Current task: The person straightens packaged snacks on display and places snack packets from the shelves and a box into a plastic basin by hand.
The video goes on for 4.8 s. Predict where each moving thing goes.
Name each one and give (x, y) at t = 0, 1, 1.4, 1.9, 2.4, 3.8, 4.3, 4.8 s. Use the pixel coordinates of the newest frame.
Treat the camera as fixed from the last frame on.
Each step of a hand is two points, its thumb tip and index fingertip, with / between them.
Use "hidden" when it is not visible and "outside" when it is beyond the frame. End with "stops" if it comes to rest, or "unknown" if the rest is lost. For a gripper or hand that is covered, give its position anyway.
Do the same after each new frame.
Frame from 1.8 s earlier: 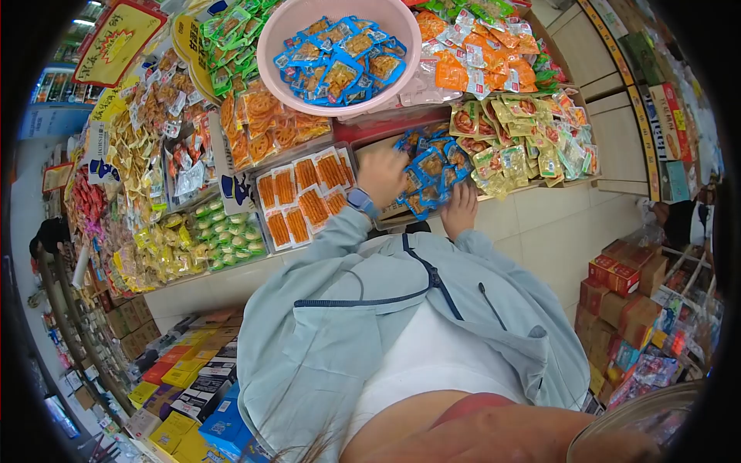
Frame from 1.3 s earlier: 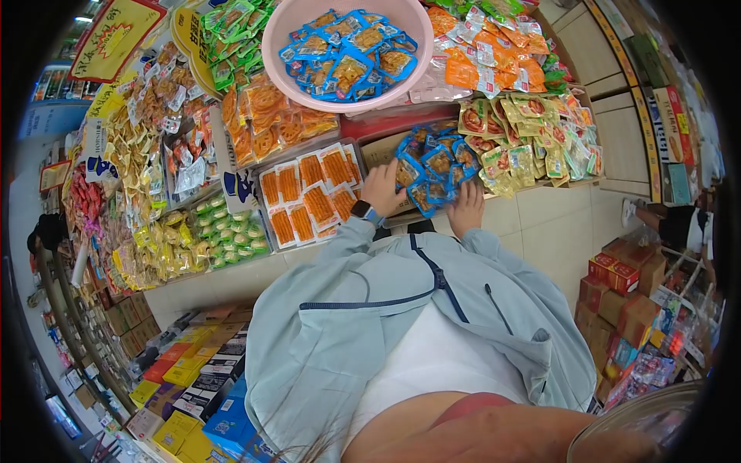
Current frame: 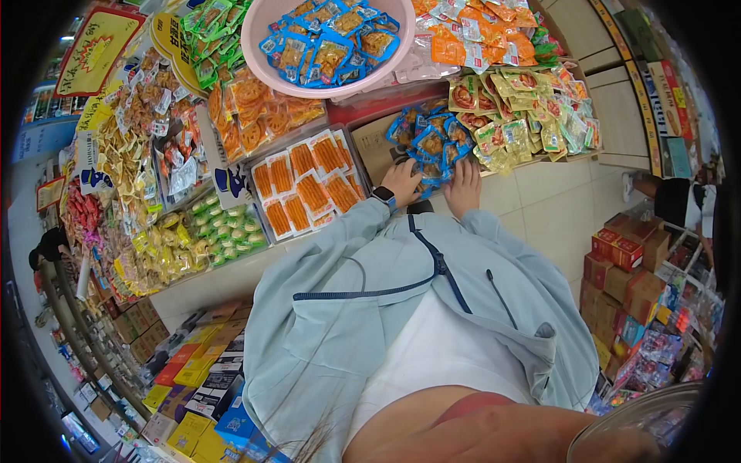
blue snack packet: hidden (468, 158) (422, 73) (358, 42) (368, 37) stops
left hand: (418, 194)/(420, 175) (394, 184)/(394, 174) (384, 190)/(380, 175) (347, 220)/(343, 210) (345, 211)/(335, 195) (323, 190)/(301, 178) unknown
right hand: (447, 183)/(459, 161) (450, 178)/(460, 151) (394, 111)/(382, 91) (355, 102)/(336, 82) (406, 181)/(385, 158) (437, 177)/(423, 158) (445, 186)/(439, 168) (449, 170)/(452, 164)

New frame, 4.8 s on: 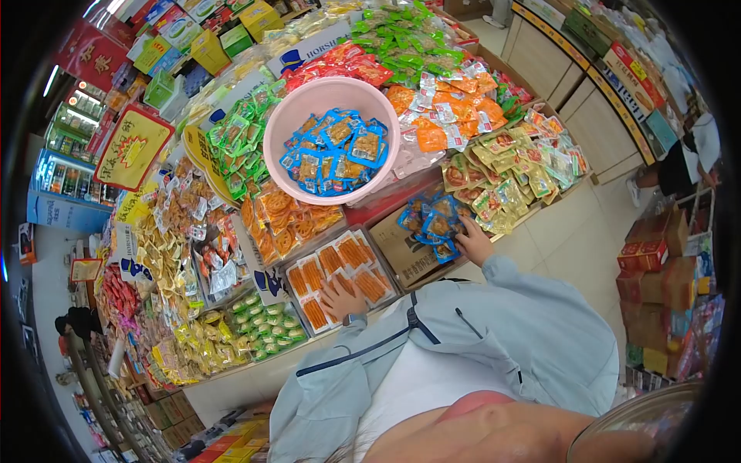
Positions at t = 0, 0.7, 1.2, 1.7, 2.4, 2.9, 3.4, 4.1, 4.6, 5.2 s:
blue snack packet: (445, 248) (445, 248) (436, 262) (340, 150) hidden hidden hidden hidden hidden hidden
blue snack packet: hidden hidden hidden hidden hidden (445, 250) (443, 250) (381, 248) (306, 153) hidden
left hand: (351, 283)/(331, 275) (354, 274)/(328, 263) (438, 271)/(440, 246) (364, 150)/(344, 127) unknown
right hand: (458, 244)/(459, 238) (466, 247)/(459, 237) (446, 252)/(443, 243) (456, 266)/(461, 240) (454, 267)/(460, 239) (453, 268)/(459, 240) (458, 262)/(460, 244) (435, 263)/(439, 233) (450, 259)/(440, 241) (447, 255)/(442, 245)

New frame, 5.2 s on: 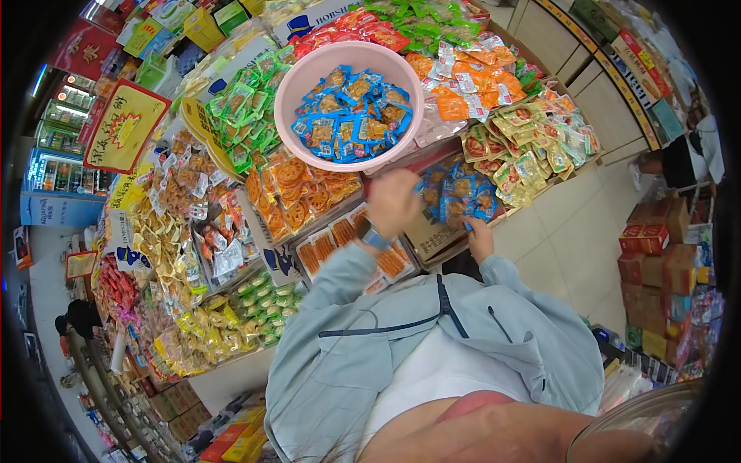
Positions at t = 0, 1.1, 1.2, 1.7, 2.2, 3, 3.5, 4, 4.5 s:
blue snack packet: (461, 214) (336, 99) (338, 97) (348, 98) (348, 98) hidden hidden hidden hidden
blue snack packet: hidden hidden (454, 212) (448, 213) (425, 184) (367, 82) (367, 82) (367, 82) hidden
blue snack packet: hidden hidden hidden hidden hidden hidden (447, 218) (380, 128) (358, 109)
left hand: (415, 196)/(415, 177) (350, 110)/(341, 92) (355, 108)/(343, 90) (446, 215)/(448, 193) (424, 181)/(414, 174) (402, 104)/(400, 93) (457, 240)/(458, 221) (397, 126)/(368, 106) (381, 114)/(358, 94)
right hand: (468, 228)/(464, 218) (450, 234)/(451, 205) (452, 233)/(453, 206) (455, 231)/(453, 213) (461, 210)/(457, 203) (470, 221)/(459, 201) (472, 223)/(464, 205) stops

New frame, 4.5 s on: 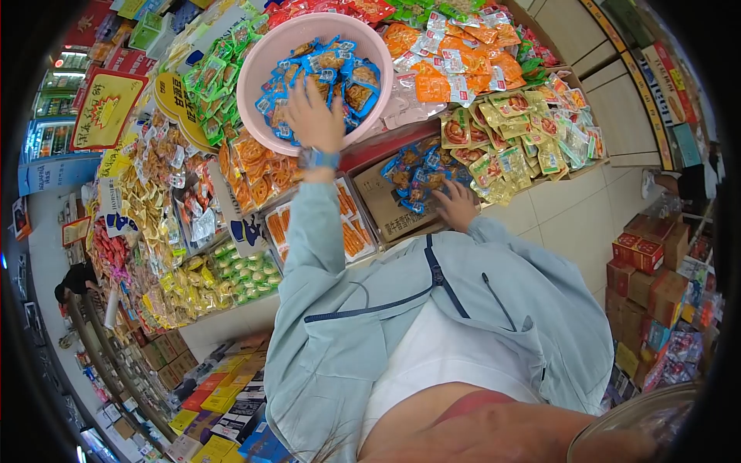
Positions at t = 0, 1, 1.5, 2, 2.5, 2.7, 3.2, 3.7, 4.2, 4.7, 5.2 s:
blue snack packet: (411, 197) (389, 187) (301, 103) (277, 112) (277, 112) (277, 112) hidden hidden hidden hidden hidden
blue snack packet: hidden hidden (433, 181) (429, 183) (417, 196) (393, 167) (291, 110) (295, 112) (295, 112) hidden hidden
blue snack packet: hidden hidden hidden hidden hidden hidden (415, 187) (419, 199) (372, 168) (278, 113) (276, 111)
blue snack packet: hidden hidden hidden hidden hidden hidden hidden hidden hidden (453, 203) (407, 211)
left hand: (338, 98)/(313, 77) (388, 202)/(381, 185) (322, 108)/(301, 92) (390, 171)/(392, 148) (407, 205)/(415, 188) (380, 173)/(389, 154) (330, 120)/(300, 94) (418, 226)/(422, 199) (370, 177)/(375, 162) (315, 132)/(283, 107) (410, 233)/(407, 208)
right hand: (441, 210)/(435, 192) (446, 210)/(432, 192) (446, 210)/(433, 193) (451, 201)/(443, 188) (416, 182)/(403, 171) (420, 183)/(415, 170) (435, 212)/(418, 196) (422, 207)/(416, 191) (449, 210)/(448, 195) (450, 220)/(453, 210) (408, 212)/(403, 210)

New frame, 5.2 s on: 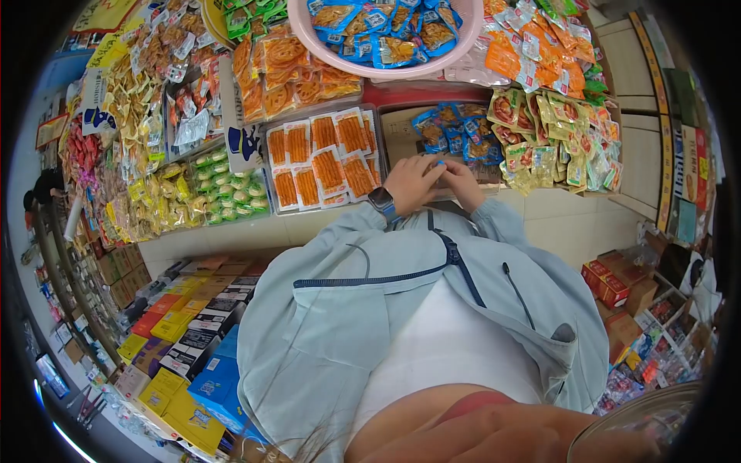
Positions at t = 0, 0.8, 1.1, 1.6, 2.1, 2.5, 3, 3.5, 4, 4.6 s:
blue snack packet: (438, 168) outside hidden hidden hidden hidden hidden hidden hidden hidden
blue snack packet: hidden (431, 133) (431, 133) (417, 153) (365, 68) outside outside hidden hidden hidden
blue snack packet: hidden hidden hidden hidden hidden hidden (458, 159) (450, 161) (406, 152) (360, 38)
left hand: (436, 192)/(443, 166) (350, 1)/outside (376, 10)/outside (413, 169)/(422, 155) (374, 80)/(365, 52) outside (434, 100)/(442, 75) (424, 174)/(425, 152) (410, 157)/(414, 149) (377, 52)/(364, 33)
right hand: (436, 170)/(429, 165) (455, 172)/(450, 164) (452, 170)/(445, 144) (440, 182)/(426, 162) (464, 168)/(457, 140) (466, 170)/(457, 141) (468, 173)/(457, 150) (462, 173)/(461, 154) (437, 186)/(447, 159) (451, 181)/(451, 170)

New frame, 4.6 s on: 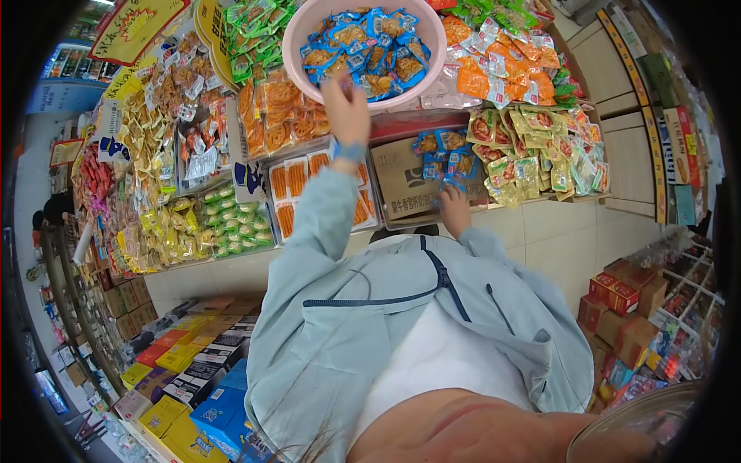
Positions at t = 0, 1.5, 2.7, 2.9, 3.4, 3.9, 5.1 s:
blue snack packet: (434, 169) (434, 169) (333, 54) (333, 48) (341, 43) hidden hidden
blue snack packet: hidden (488, 170) (488, 170) (488, 170) (469, 183) (442, 188) (323, 84)
blue snack packet: hidden hidden hidden hidden hidden (445, 183) (431, 191)
left hand: (356, 87)/(343, 72) (417, 129)/(408, 96) (332, 57)/(306, 39) (353, 62)/(337, 45) (399, 131)/(395, 104) (411, 197)/(417, 177) (425, 201)/(420, 166)
right hand: (441, 204)/(440, 194) (457, 197)/(454, 184) (446, 204)/(436, 177) (449, 205)/(439, 182) (456, 201)/(455, 190) (428, 193)/(428, 172) (431, 196)/(429, 187)

